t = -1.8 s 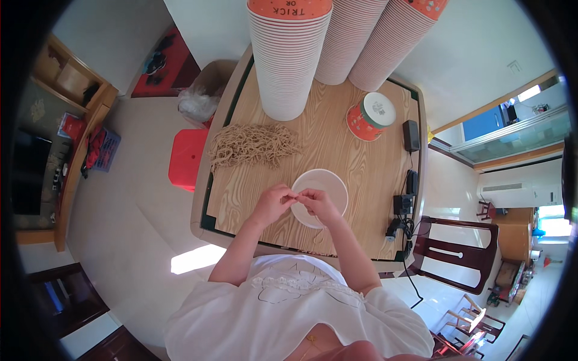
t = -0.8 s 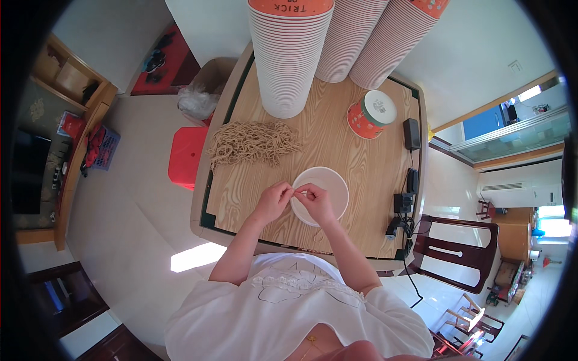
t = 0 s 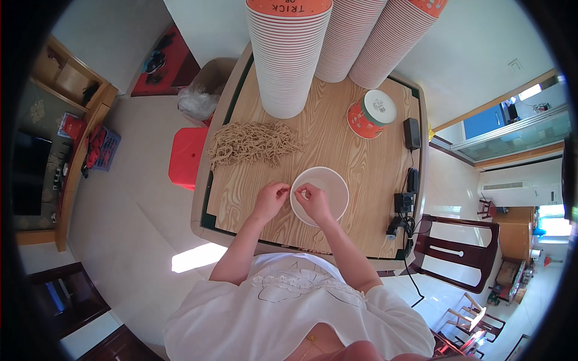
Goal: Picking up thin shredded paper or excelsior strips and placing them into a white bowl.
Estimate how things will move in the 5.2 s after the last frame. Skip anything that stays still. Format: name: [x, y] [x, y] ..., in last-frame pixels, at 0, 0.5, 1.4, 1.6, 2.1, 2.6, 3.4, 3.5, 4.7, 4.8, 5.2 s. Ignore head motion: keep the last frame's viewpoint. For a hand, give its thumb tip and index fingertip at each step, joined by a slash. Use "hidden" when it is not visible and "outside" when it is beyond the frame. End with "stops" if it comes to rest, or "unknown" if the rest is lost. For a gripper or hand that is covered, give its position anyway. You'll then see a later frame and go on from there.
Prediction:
white-lined paper bucket: [320, 197] [320, 197] [321, 206] [323, 211] [324, 220] [319, 220] [320, 222] [320, 222] [314, 222] stops
thin brown paper cord: [293, 190] [293, 191] [297, 186] [307, 181] [314, 187] [308, 189] [314, 187] [314, 186] [308, 185] stops
left hand: [287, 193]/[288, 187] [288, 194]/[289, 190] [294, 189]/[295, 188] [306, 181]/[305, 180] [313, 184]/[314, 184] [301, 194]/[297, 193] [310, 194]/[309, 190] [311, 193]/[309, 190] [306, 181]/[307, 185] [307, 182]/[308, 184] [307, 186]/[306, 183]
right hand: [297, 194]/[300, 192] [295, 193]/[299, 192] [302, 184]/[302, 181] [312, 183]/[313, 182] [316, 190]/[318, 190] [314, 187]/[315, 187] stops

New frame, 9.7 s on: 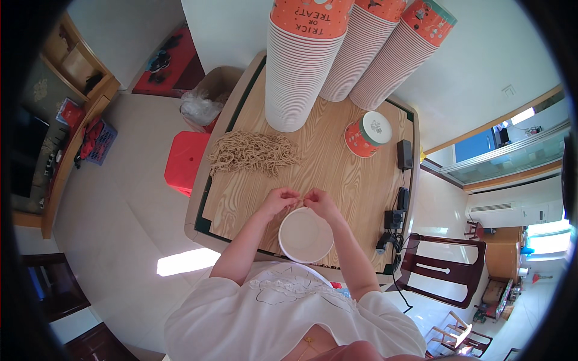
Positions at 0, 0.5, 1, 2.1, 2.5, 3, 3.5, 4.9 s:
white-lined paper bucket: [306, 235] [306, 236] [306, 236] [306, 239] [315, 216] [309, 220] [308, 220] [318, 219]
left hand: [297, 200]/[299, 194] [296, 196]/[297, 197] [300, 200]/[300, 199] [294, 203]/[292, 201] [278, 194]/[277, 191] [296, 187]/[298, 184] [292, 197]/[291, 195] [299, 200]/[299, 196]
right hand: [304, 201]/[306, 200] [304, 200]/[304, 199] [307, 196]/[307, 199] [301, 214]/[302, 207] [330, 197]/[333, 196] [329, 193]/[331, 183] [306, 202]/[309, 201] [303, 205]/[302, 206]

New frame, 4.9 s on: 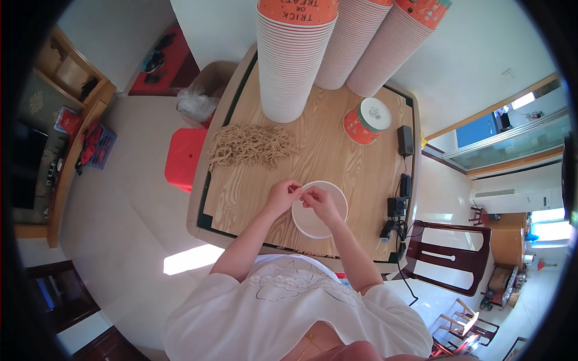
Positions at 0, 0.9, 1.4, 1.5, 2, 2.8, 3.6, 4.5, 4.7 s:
white-lined paper bucket: [320, 209] [320, 208] [323, 207] [324, 207] [324, 207] [333, 209] stops
thin brown paper cord: [301, 192] [304, 190] [306, 188] [307, 188] [296, 192] [305, 191] [314, 198] [306, 201] [312, 187]
left hand: [300, 190]/[299, 187] [298, 187]/[302, 182] [300, 188]/[301, 185] [298, 186]/[298, 184] [296, 185]/[296, 185] [303, 182]/[308, 185] [306, 181]/[306, 182] stops
right hand: [303, 196]/[302, 196] [306, 195]/[309, 194] [306, 193]/[309, 191] [306, 194]/[309, 191] [293, 207]/[288, 200] [306, 188]/[302, 183] [325, 209]/[325, 204] [309, 210]/[310, 204] [322, 179]/[323, 175]

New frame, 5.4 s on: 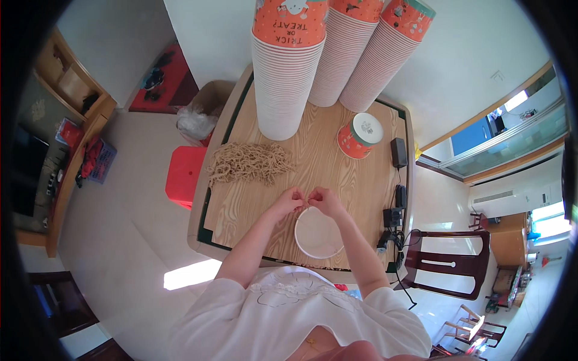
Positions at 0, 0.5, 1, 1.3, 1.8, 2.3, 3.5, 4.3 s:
thin brown paper cord: [307, 202] [308, 205] [307, 205] [307, 205] [313, 228] stops

